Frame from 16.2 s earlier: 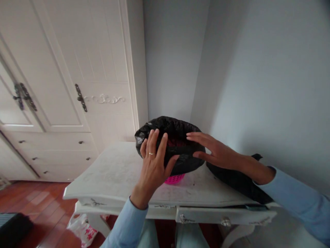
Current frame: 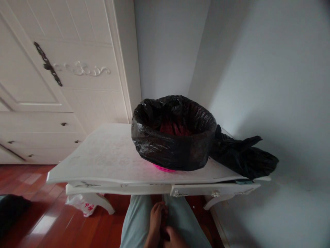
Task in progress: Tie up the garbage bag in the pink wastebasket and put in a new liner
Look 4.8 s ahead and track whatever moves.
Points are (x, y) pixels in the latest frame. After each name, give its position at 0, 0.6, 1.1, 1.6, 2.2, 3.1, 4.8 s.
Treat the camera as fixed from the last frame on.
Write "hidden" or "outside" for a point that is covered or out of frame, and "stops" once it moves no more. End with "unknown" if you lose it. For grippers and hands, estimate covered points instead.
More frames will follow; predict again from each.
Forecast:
black garbage bag liner: (174, 133) (174, 133) (174, 133) (174, 125) (171, 119) (166, 117) (32, 89)
pink plastic wastebasket: (170, 164) (170, 164) (170, 164) (170, 164) (170, 164) (170, 150) (173, 138)

